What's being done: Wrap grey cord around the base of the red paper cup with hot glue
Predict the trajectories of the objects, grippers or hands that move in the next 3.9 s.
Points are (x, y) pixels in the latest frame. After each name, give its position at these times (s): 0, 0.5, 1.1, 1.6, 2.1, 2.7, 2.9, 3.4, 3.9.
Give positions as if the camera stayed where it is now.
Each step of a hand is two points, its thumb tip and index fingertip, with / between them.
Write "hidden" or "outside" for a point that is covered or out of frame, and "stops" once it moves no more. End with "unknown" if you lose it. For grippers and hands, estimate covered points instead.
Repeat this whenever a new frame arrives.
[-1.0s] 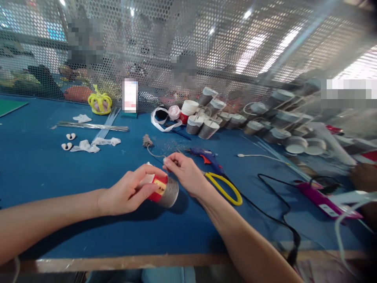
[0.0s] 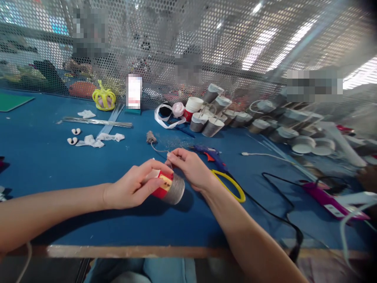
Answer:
red paper cup: (168, 185) (166, 180) (156, 160) (157, 161) (158, 162) (157, 161) (159, 165) (164, 174) (159, 171)
left hand: (161, 180)/(169, 173) (159, 171)/(166, 165) (155, 165)/(158, 147) (155, 169)/(160, 150) (156, 171)/(162, 152) (154, 150)/(157, 142) (157, 159)/(163, 151) (158, 172)/(170, 163) (156, 167)/(160, 162)
right hand: (165, 154)/(168, 161) (162, 157)/(165, 166) (160, 168)/(161, 150) (161, 170)/(162, 152) (162, 168)/(164, 152) (160, 174)/(164, 153) (169, 163)/(161, 153) (175, 152)/(152, 155) (173, 149)/(159, 151)

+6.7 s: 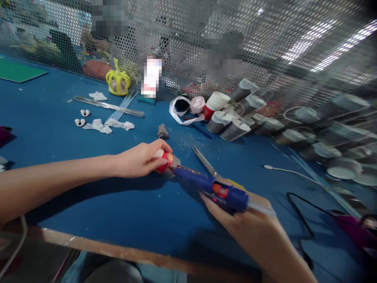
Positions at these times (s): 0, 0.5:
right hand: (214, 185)/(201, 190) (230, 192)/(205, 192)

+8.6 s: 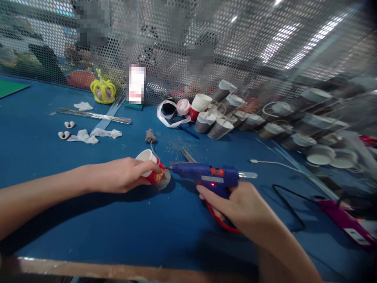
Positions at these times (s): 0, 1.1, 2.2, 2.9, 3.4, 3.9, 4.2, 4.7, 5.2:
red paper cup: (155, 171) (155, 170) (164, 173) (170, 187) (157, 192) (160, 199) (155, 195) (161, 203) (163, 204)
bundle of grey cord: (150, 137) (150, 137) (150, 137) (153, 154) (165, 166) (162, 165) stops
blue hot glue gun: (208, 175) (210, 180) (213, 154) (215, 162) stops
left hand: (148, 178)/(159, 176) (148, 177)/(159, 172) (154, 187)/(168, 178) (162, 200)/(172, 196) (161, 187)/(164, 171) (154, 200)/(163, 182) (154, 192)/(161, 177) (153, 205)/(165, 189) (152, 209)/(168, 194)
right hand: (196, 184)/(205, 198) (196, 189)/(205, 201) (212, 155)/(213, 153) (169, 161)/(169, 162) (185, 150)/(180, 153) (172, 154)/(170, 158) (179, 151)/(175, 154) (171, 156)/(169, 162) (163, 164)/(163, 171)

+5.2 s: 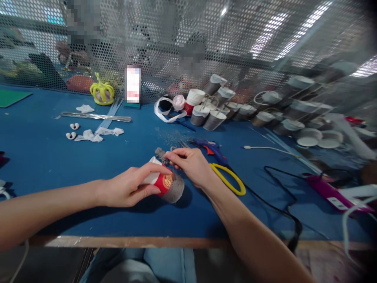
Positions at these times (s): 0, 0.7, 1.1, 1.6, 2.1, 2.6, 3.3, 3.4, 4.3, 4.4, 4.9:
red paper cup: (167, 183) (151, 157) (152, 159) (152, 158) (156, 159) (156, 166) (160, 179) (161, 179) (161, 183) (161, 182) (157, 171)
bundle of grey cord: (162, 156) hidden hidden hidden hidden hidden (159, 154) (159, 153) (154, 126) (150, 126) (145, 132)
left hand: (158, 188)/(170, 175) (151, 154)/(152, 146) (152, 158)/(154, 149) (152, 159)/(154, 150) (154, 169)/(160, 153) (155, 157)/(159, 151) (158, 174)/(168, 165) (159, 174)/(169, 165) (159, 176)/(167, 173) (159, 175)/(167, 173) (155, 165)/(162, 162)
right hand: (164, 153)/(165, 160) (157, 161)/(161, 155) (159, 162)/(162, 156) (158, 161)/(163, 156) (167, 154)/(168, 149) (167, 153)/(161, 148) (175, 144)/(165, 145) (173, 145)/(164, 146) (166, 108)/(154, 117) (167, 105)/(154, 116) (205, 138)/(206, 140)

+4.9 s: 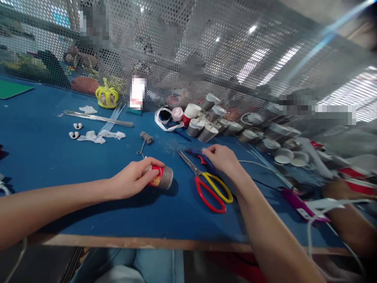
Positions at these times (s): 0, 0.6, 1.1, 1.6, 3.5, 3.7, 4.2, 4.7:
blue hot glue gun: (201, 155) (216, 147) (204, 168) hidden (202, 173) (201, 172) (201, 172) (205, 176)
left hand: (157, 170)/(162, 167) (155, 173)/(158, 163) (155, 177)/(160, 164) (155, 178)/(160, 164) (153, 181)/(163, 168) stops
right hand: (200, 149)/(200, 150) (205, 157)/(205, 157) (191, 178)/(202, 191) unknown

